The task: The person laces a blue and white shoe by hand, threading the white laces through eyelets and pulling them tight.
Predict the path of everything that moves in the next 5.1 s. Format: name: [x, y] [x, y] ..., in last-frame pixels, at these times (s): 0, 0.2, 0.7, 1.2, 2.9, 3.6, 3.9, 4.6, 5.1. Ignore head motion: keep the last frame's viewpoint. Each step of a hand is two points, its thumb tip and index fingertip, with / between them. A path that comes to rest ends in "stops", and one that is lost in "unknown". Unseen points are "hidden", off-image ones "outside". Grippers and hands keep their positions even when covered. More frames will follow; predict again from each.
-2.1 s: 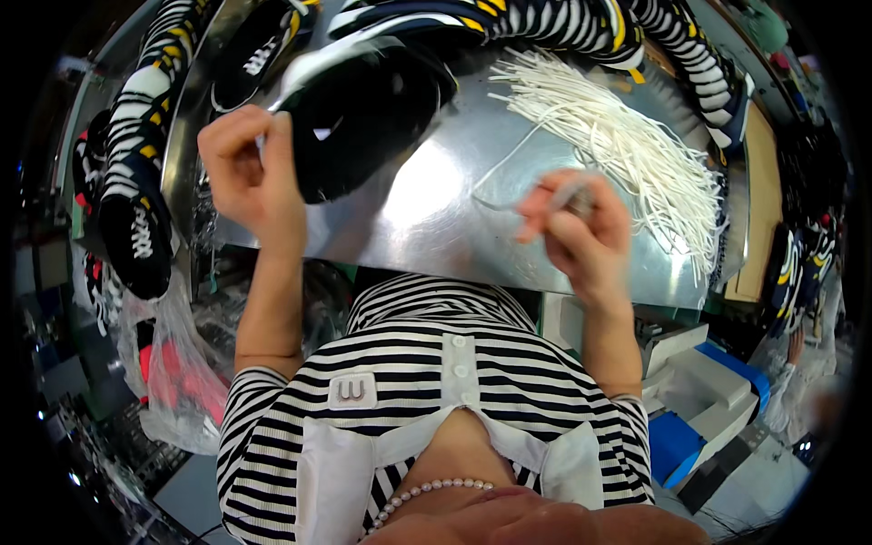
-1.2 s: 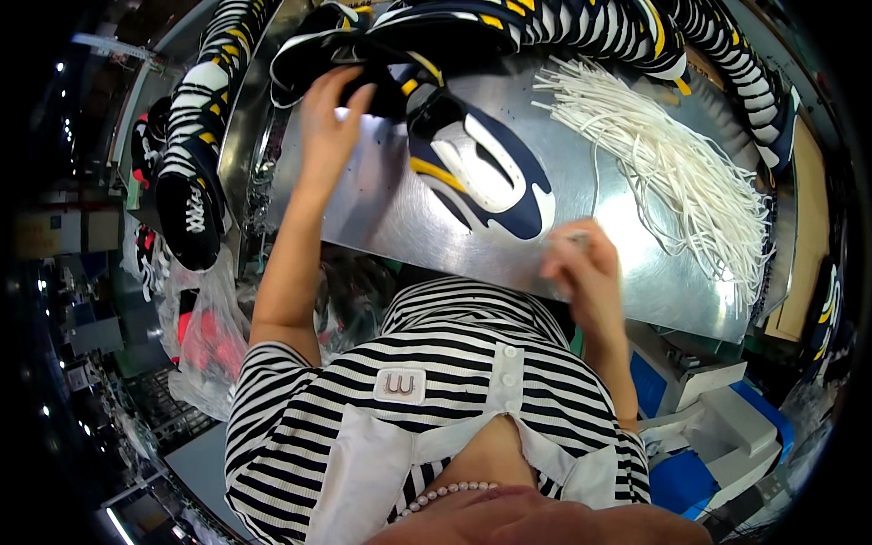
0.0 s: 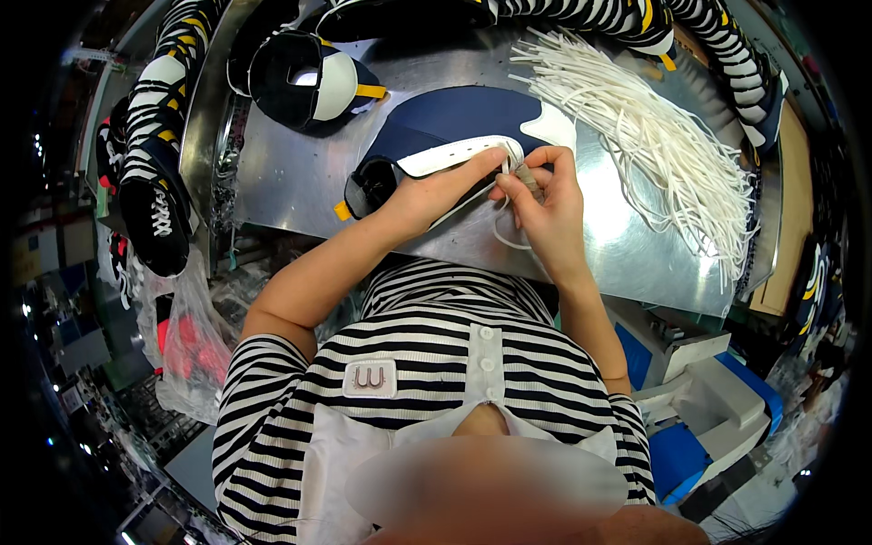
navy and white shoe upper: [456, 143] [460, 146] [452, 156] [448, 143] [484, 131] [488, 127] [489, 142] [490, 137] [496, 144]
white shoelace: [501, 202] [501, 203] [491, 207] [490, 213] [539, 134] [546, 122] [539, 137] [543, 134] [540, 167]
small lacing awl: [525, 177] [528, 184] [563, 174] [596, 165] [548, 140] [533, 141] [557, 179] [542, 186] [570, 173]
left hand: [495, 154]/[502, 157] [493, 164]/[496, 164] [492, 172]/[496, 159] [467, 155]/[478, 162] [507, 157]/[502, 144] [508, 157]/[496, 146] [507, 153]/[494, 149] [505, 159]/[497, 147] [487, 186]/[506, 169]
right hand: [502, 175]/[525, 164] [514, 189]/[528, 177] [523, 175]/[530, 170] [555, 169]/[584, 143] [521, 134]/[520, 137] [513, 136]/[519, 131] [538, 169]/[546, 162] [533, 177]/[540, 177] [527, 196]/[544, 181]

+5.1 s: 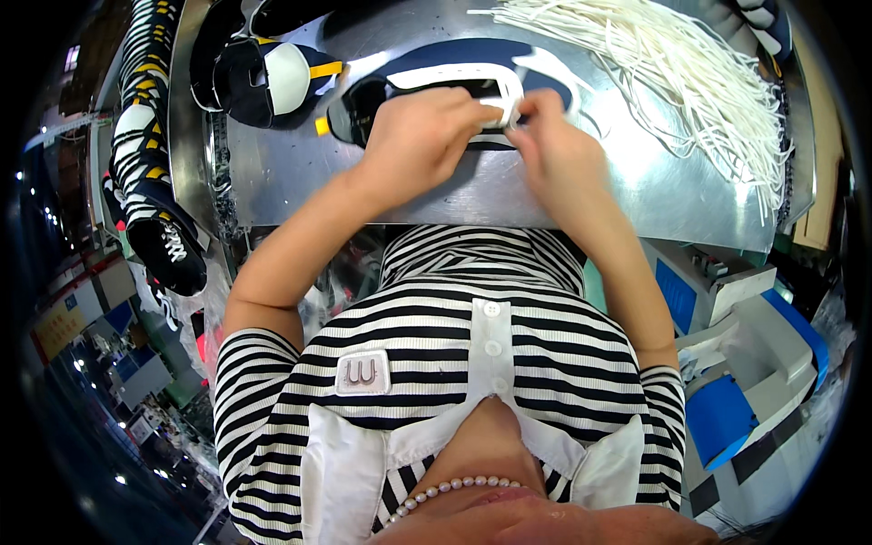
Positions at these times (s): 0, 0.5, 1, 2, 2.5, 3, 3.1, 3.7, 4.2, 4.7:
navy and white shoe upper: [456, 89] [413, 86] [443, 93] [483, 89] [493, 119] [499, 102] [499, 102] [476, 101] [470, 98] [471, 106]
white shoelace: [520, 102] [487, 174] [498, 156] [512, 149] [352, 99] [535, 130] [544, 129] [520, 140] [524, 147] [507, 150]
small lacing awl: [559, 102] [589, 81] [578, 88] [606, 96] [615, 115] [639, 109] [583, 121] [549, 104] [551, 120] hidden
left hand: [466, 136]/[483, 113] [460, 107]/[465, 93] [462, 88]/[464, 85] [449, 172]/[459, 161] [157, 114]/[154, 107] [513, 89]/[513, 82] [535, 93]/[533, 84] [503, 93]/[496, 118] [501, 114]/[497, 107] [499, 128]/[500, 133]
right hand: [513, 137]/[530, 117] [532, 92]/[570, 70] [541, 86]/[561, 78] [570, 95]/[589, 83] [588, 120]/[596, 105] [590, 103]/[591, 87] [559, 112]/[550, 99] [517, 106]/[537, 79] [538, 120]/[544, 118] [516, 119]/[525, 100]

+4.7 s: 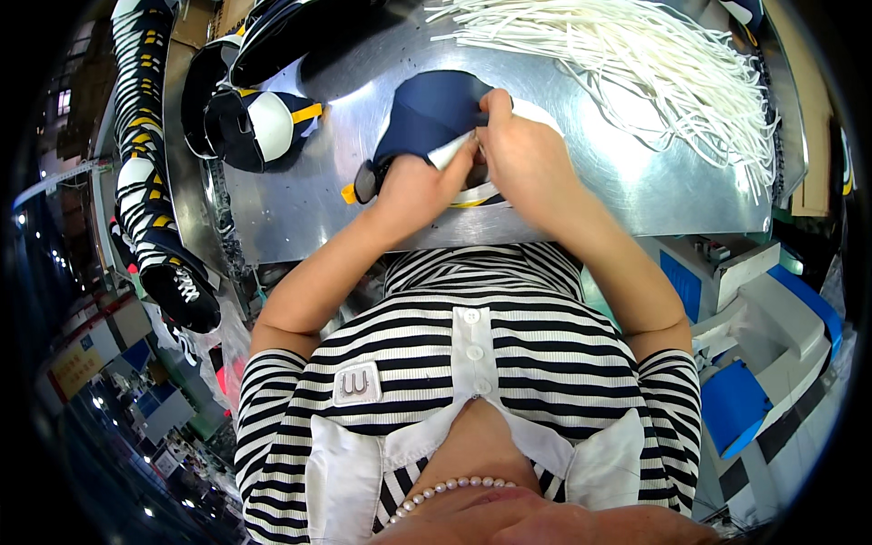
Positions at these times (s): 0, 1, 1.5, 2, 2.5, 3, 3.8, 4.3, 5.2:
navy and white shoe upper: [443, 134] [446, 116] [449, 120] [451, 115] [449, 128] [450, 141] [441, 147] [440, 146] [451, 124]
white shoelace: [484, 170] [349, 87] [501, 123] [494, 130] [490, 135] [492, 149] [484, 161] [464, 165] [496, 134]
small lacing awl: hidden hidden [536, 125] [505, 155] [534, 141] [524, 141] [509, 141] [518, 153] [532, 174]
left hand: [472, 151]/[475, 154] [186, 142]/[189, 123] [467, 145]/[451, 136] [470, 160]/[461, 143] [470, 170]/[463, 160] [462, 191]/[457, 176] [458, 146]/[435, 118] [444, 156]/[437, 117] [476, 161]/[471, 138]
right hand: [489, 139]/[495, 120] [499, 50]/[500, 48] [518, 127]/[516, 106] [498, 159]/[508, 142] [502, 157]/[507, 145] [523, 72]/[513, 53] [489, 144]/[495, 134] [463, 142]/[472, 125] [504, 190]/[515, 182]

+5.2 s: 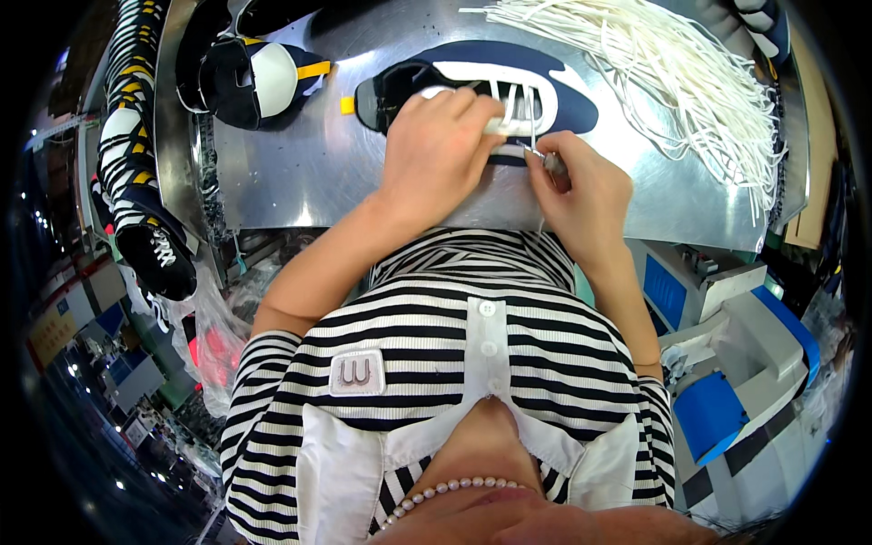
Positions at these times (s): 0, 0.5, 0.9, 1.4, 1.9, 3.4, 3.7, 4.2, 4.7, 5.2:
navy and white shoe upper: [477, 98] [491, 58] [470, 85] [471, 85] [478, 87] [470, 106] [456, 109] stops
white shoelace: [520, 116] [520, 93] [513, 100] [520, 86] [527, 89] [535, 115] [495, 112] stops
small lacing awl: [552, 162] [557, 132] [554, 135] [561, 88] [542, 141] hidden [564, 74] [526, 70] [517, 103] [532, 96]
left hand: [495, 140]/[495, 115] [504, 126]/[509, 101] [488, 116]/[490, 98] [505, 123]/[489, 97] [505, 124]/[488, 101] [478, 150]/[483, 134] [473, 110]/[453, 61] [485, 99]/[460, 65] [474, 106]/[469, 71] [463, 109]/[469, 74]
right hand: [520, 174]/[534, 168] [520, 131]/[517, 128] [521, 148]/[521, 138] [530, 84]/[536, 69] [531, 143]/[541, 139] unknown

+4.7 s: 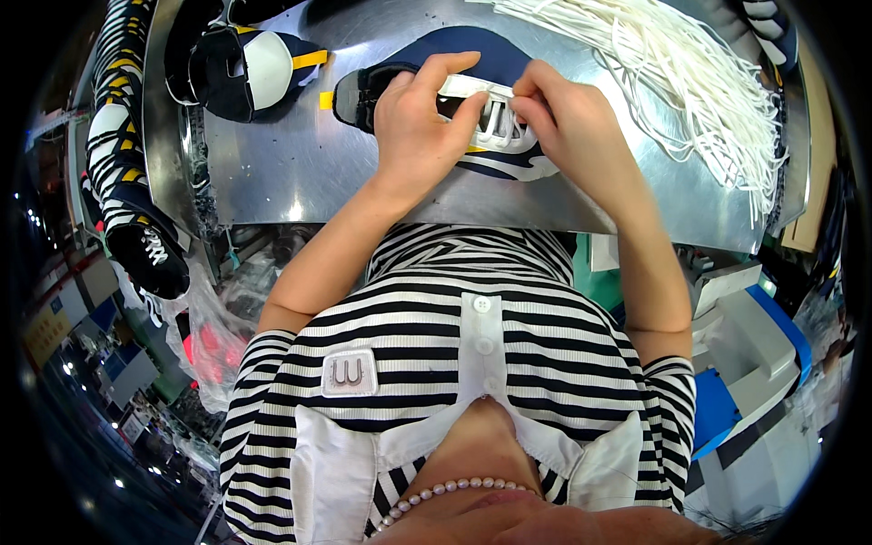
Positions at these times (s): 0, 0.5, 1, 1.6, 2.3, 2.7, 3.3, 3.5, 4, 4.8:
navy and white shoe upper: [461, 102] [457, 106] [464, 99] [464, 105] [474, 107] [472, 102] [476, 101] [483, 101] [489, 108] [490, 113]
white shoelace: [501, 120] [501, 114] [501, 108] [487, 114] [502, 120] [507, 107] stops
small lacing awl: [525, 98] [540, 92] [555, 86] [508, 110] [569, 180] [538, 131] [525, 155] [522, 149] [616, 124] [607, 90]
left hand: [479, 99]/[475, 63] [468, 103]/[476, 66] [476, 88]/[465, 46] [480, 94]/[483, 64] [458, 145]/[456, 103] [478, 137]/[469, 114] [489, 139]/[471, 114] [492, 148]/[484, 120] [490, 157]/[500, 131] [497, 146]/[491, 119]
right hand: [516, 105]/[525, 97] [470, 93]/[488, 62] [530, 75]/[537, 72] [503, 109]/[494, 96] [532, 174]/[529, 165] [495, 124]/[498, 128] [517, 161]/[524, 156] [514, 154]/[525, 150] [586, 117]/[592, 103] [583, 84]/[581, 82]

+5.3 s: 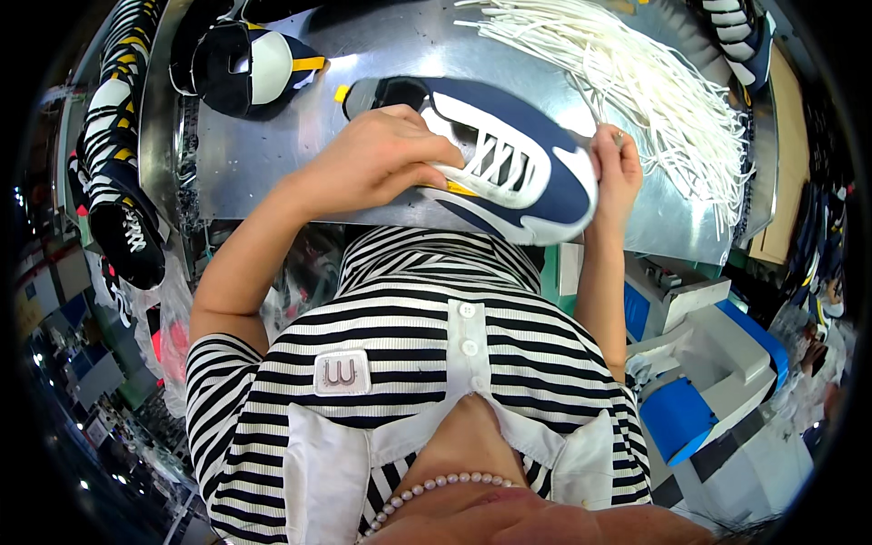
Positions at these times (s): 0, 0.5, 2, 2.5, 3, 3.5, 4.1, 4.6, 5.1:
navy and white shoe upper: [484, 157] [491, 190] [499, 138] [182, 41] [226, 3] [221, 16] [214, 34] stops
navy and white shoe upper: [252, 69] [252, 69] [252, 69] [252, 69] [252, 69] [205, 63] [389, 111] [377, 106] [371, 116]
white shoelace: [501, 163] [493, 226] [486, 169] hidden hidden hidden [213, 39] stops
white shoelace: hidden hidden hidden hidden hidden hidden [821, 132] [462, 126] [447, 143]
small lacing awl: [616, 140] hidden hidden [441, 112] [548, 75] outside [523, 28] [497, 70] [471, 72]
left hand: [443, 188]/[447, 167] [431, 228]/[441, 204] [424, 142]/[447, 100] [187, 67]/[179, 66] outside [169, 90]/[178, 71] [275, 112]/[283, 94] [359, 105]/[350, 100] [396, 85]/[410, 92]
right hand: [584, 140]/[580, 128] [481, 243]/[486, 208] [572, 139]/[538, 115] [417, 120]/[415, 120] [523, 66]/[525, 56] outside unknown

